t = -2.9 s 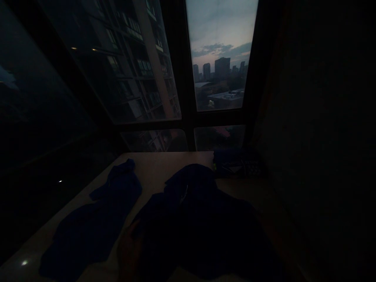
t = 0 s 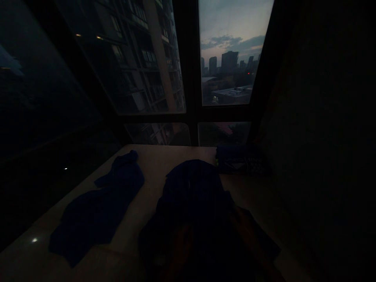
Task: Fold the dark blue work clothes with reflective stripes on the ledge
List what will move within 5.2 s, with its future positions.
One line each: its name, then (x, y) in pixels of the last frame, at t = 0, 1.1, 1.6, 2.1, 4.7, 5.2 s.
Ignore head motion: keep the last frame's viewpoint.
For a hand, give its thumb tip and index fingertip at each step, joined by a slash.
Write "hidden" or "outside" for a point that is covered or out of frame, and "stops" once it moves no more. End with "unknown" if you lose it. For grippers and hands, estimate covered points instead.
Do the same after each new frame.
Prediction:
dark blue work jacket: (199, 218) (183, 190) (185, 198) (186, 207) stops
left hand: (193, 234)/(195, 228) (184, 214)/(183, 206) (166, 230)/(166, 225) unknown
right hand: (230, 214)/(229, 206) (209, 216)/(208, 202) (225, 214)/(221, 214) (243, 229)/(240, 227) (209, 225)/(209, 224) (203, 229)/(203, 231)

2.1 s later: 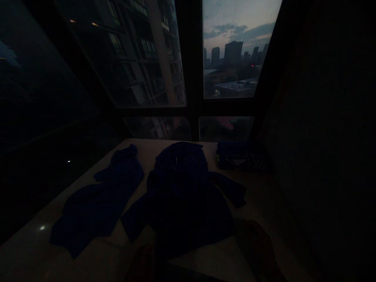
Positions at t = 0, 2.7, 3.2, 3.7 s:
right hand: (243, 225)/(239, 222) (208, 220)/(208, 219) (203, 224)/(202, 225) (204, 225)/(201, 224)

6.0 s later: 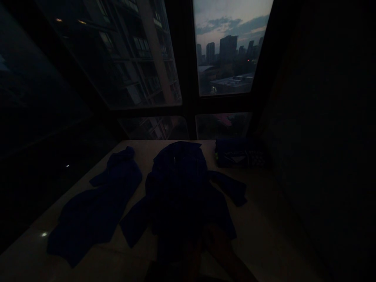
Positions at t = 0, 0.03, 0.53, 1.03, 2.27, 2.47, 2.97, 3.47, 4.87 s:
left hand: (203, 246)/(201, 242) (203, 246)/(201, 243) (203, 245)/(202, 243) (199, 229)/(200, 223) (189, 217)/(190, 212) (188, 210)/(186, 210) (194, 216)/(195, 213) (195, 221)/(197, 219) (196, 221)/(196, 219)
right hand: (206, 234)/(202, 234) (205, 234)/(202, 235) (204, 232)/(206, 237) (198, 215)/(201, 208) (206, 209)/(206, 207) (208, 208)/(207, 207) (200, 210)/(198, 206) (201, 219)/(198, 215) (201, 220)/(197, 217)

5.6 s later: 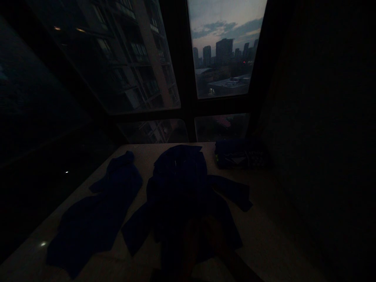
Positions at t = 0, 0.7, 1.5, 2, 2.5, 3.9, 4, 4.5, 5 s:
dark blue work jacket: (185, 205) (185, 206) (187, 209) (189, 212) stops
left hand: (197, 224)/(197, 223) (198, 224)/(198, 223) (198, 232)/(197, 225) (188, 218)/(189, 213) (192, 206)/(194, 205) (193, 216)/(195, 213) stops
right hand: (203, 223)/(199, 225) (205, 228)/(200, 228) (205, 224)/(203, 231) (206, 208)/(206, 208) (205, 206)/(205, 208) (198, 215)/(195, 210) (199, 216)/(195, 211) (199, 218)/(193, 211) (200, 216)/(196, 209)

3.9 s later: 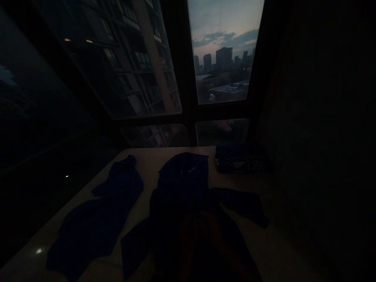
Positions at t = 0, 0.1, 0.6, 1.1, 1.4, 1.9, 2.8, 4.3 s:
right hand: (199, 219)/(196, 215) (200, 220)/(196, 216) (200, 222)/(195, 215) (201, 220)/(197, 214) (199, 215)/(198, 213) (202, 214)/(202, 215) (201, 216)/(197, 215) (197, 230)/(195, 216)

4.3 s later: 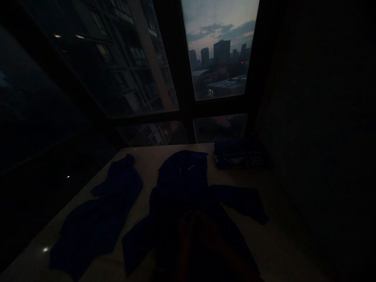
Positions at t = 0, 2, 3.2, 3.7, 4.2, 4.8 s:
dark blue work jacket: (190, 215) (191, 218) (194, 222) stops
right hand: (197, 226)/(194, 213) (199, 213)/(200, 218) (211, 203)/(214, 198) (213, 199)/(210, 199) (211, 198)/(211, 199) (195, 206)/(195, 199)

